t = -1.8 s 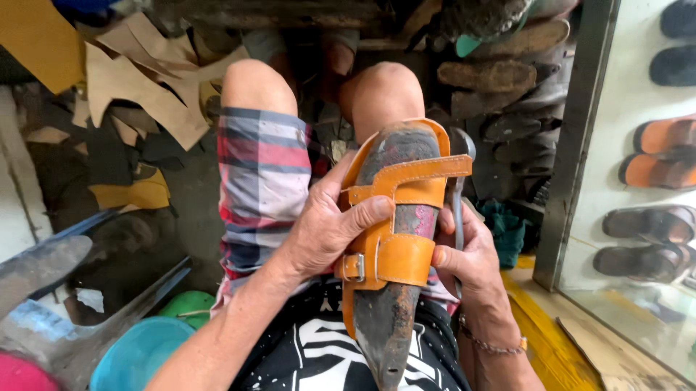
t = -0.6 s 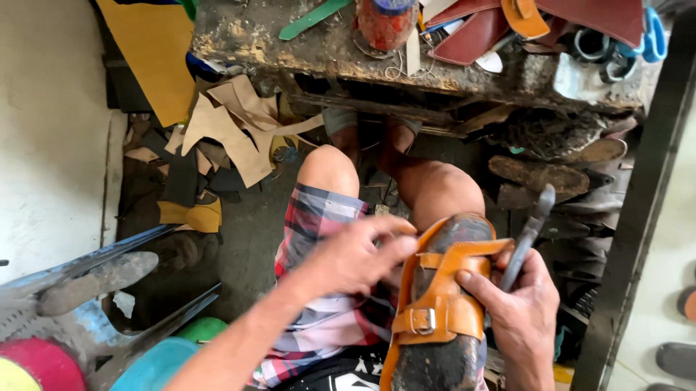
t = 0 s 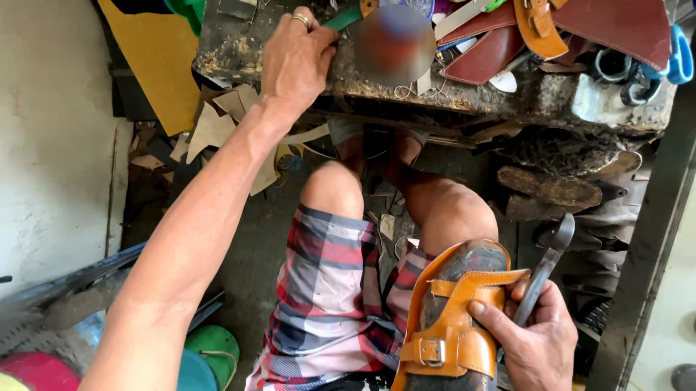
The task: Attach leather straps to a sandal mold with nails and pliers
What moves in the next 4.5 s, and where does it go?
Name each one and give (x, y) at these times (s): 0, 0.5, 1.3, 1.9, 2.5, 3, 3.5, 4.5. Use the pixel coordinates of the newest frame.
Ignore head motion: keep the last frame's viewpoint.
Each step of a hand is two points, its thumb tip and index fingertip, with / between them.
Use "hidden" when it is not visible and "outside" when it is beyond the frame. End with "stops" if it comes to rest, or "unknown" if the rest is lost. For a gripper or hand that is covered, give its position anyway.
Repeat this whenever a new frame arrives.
orange leather sandal on dark shoe mold: (457, 329) (458, 327) (448, 338) (472, 337) stops
metal lasting pliers: (544, 272) (545, 271) (542, 269) (547, 269) (546, 268) (543, 266) (559, 269) outside
left hand: (335, 49)/(332, 36) (320, 37)/(319, 42) unknown
right hand: (473, 302)/(513, 299) (475, 304)/(514, 297) (465, 303)/(511, 303) (472, 307)/(518, 304) (472, 307)/(520, 307) (479, 303)/(519, 304) (505, 314)/(529, 310) outside

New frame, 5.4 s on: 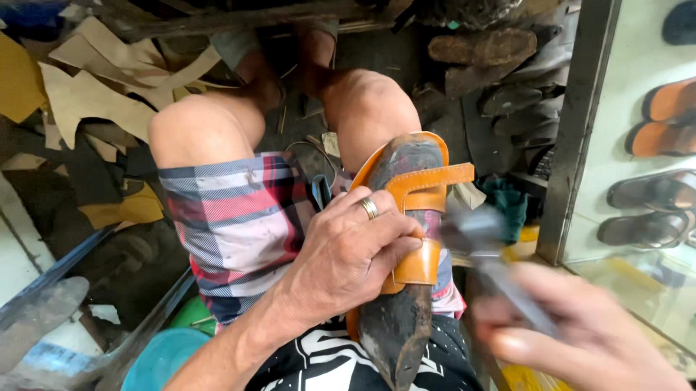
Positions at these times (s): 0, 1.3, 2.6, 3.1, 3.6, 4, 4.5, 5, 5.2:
metal lasting pliers: (495, 266) (511, 261) (508, 255) (655, 240) (631, 226) (677, 179) (658, 204) (513, 244) (613, 206)
left hand: (417, 234)/(409, 237) (432, 269)/(401, 266) (425, 271)/(426, 224) (426, 276)/(426, 227) stops
right hand: (524, 353)/(523, 336) (532, 346)/(538, 335) (529, 336)/(518, 314) (627, 367)/(614, 333) (587, 337)/(567, 326) (695, 340)/(671, 294) (623, 328)/(607, 305) (559, 338)/(552, 311) (620, 314)/(607, 307)

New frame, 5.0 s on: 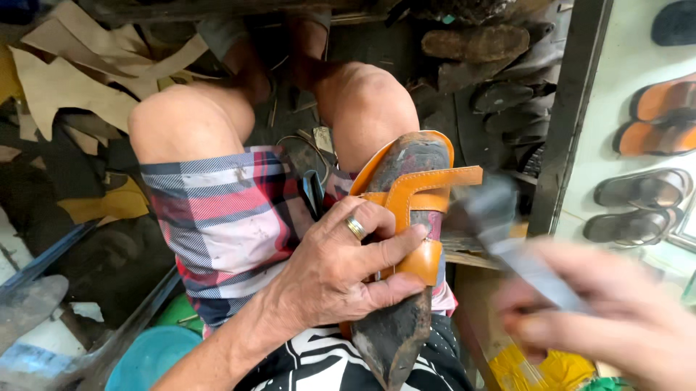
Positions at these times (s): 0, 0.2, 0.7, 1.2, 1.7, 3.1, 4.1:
metal lasting pliers: (509, 244) (610, 208) (672, 225) (467, 262) (572, 245) (477, 185) (467, 239)
left hand: (419, 276)/(420, 235) (422, 275)/(425, 233) (423, 270)/(425, 230) (422, 270)/(427, 227) (423, 273)/(421, 223) (419, 228)/(413, 231) (403, 257)/(414, 198)
right hand: (554, 339)/(546, 311) (616, 316)/(602, 308) (612, 314)/(581, 316) (509, 331)/(503, 313) (565, 341)/(570, 309) (437, 262)/(463, 244) (508, 270)/(496, 237)

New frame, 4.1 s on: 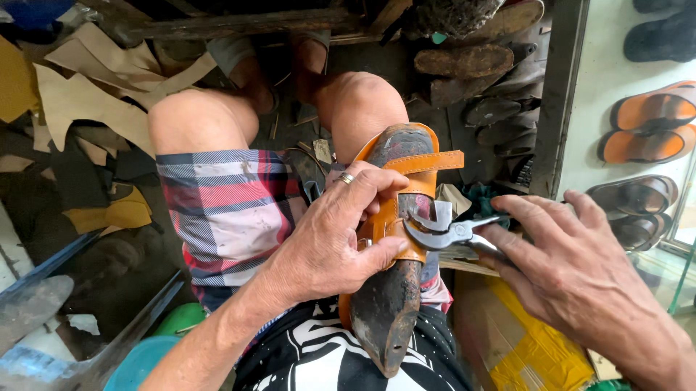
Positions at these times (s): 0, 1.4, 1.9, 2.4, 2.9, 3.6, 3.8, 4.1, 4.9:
orange leather sandal on dark shoe mold: (394, 239) (394, 240) (388, 229) (384, 226) (384, 226) (384, 226) (384, 226) (384, 226) (394, 232)
metal lasting pliers: (457, 232) (554, 79) outside outside outside (303, 3) outside outside (505, 193)
left hand: (396, 242)/(404, 187) (398, 234)/(407, 223) (342, 233)/(343, 186) (57, 35)/(79, 39) outside outside outside (187, 34)/(184, 41) (401, 209)/(404, 209)
right hand: (495, 260)/(482, 229) (508, 119)/(499, 142) (310, 4)/(369, 11) outside/(249, 14) (246, 27)/(277, 56) (309, 42)/(304, 57) (318, 42)/(310, 60) (356, 32)/(353, 40) (427, 262)/(473, 258)

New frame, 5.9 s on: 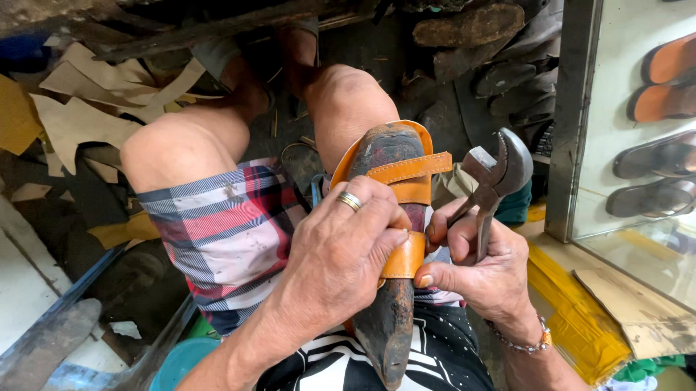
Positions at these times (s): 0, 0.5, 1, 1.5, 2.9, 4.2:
metal lasting pliers: (489, 193) (500, 249) (476, 239) (522, 203) (457, 156) (533, 219)
left hand: (397, 226)/(397, 226) (400, 226)/(400, 228) (402, 228)/(402, 228) (416, 285)/(398, 220) (413, 265)/(410, 236) (417, 272)/(411, 242)
right hand: (419, 277)/(467, 261) (498, 307)/(518, 315) (486, 293)/(525, 306) (516, 261)/(530, 284) (413, 222)/(470, 234) (529, 300)/(523, 301)

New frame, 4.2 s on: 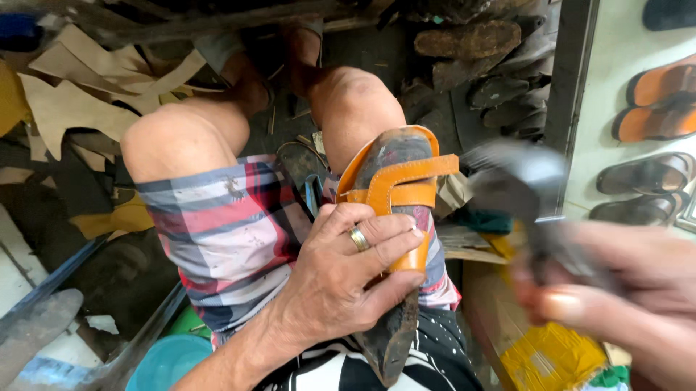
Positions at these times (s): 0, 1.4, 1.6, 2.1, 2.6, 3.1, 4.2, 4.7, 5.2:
orange leather sandal on dark shoe mold: (394, 245) (395, 245) (394, 248) (394, 247) (394, 252) (394, 247) (404, 254) (319, 252) (308, 220)
metal lasting pliers: (538, 223) (552, 206) (626, 220) (526, 209) (563, 196) (518, 194) (492, 207) (457, 214) (396, 161)
left hand: (422, 269)/(420, 239) (423, 266)/(419, 238) (421, 268)/(421, 241) (424, 273)/(419, 244) (425, 275)/(421, 246) (413, 306)/(369, 220) outside/(348, 241) (242, 244)/(329, 238) (214, 348)/(222, 325)
right hand: (533, 300)/(524, 302) (536, 283)/(539, 299) (603, 304)/(626, 323) (528, 275)/(547, 299) (545, 282)/(572, 301) (513, 247)/(504, 260) (437, 276)/(473, 262) (396, 275)/(441, 273) (360, 217)/(391, 220)

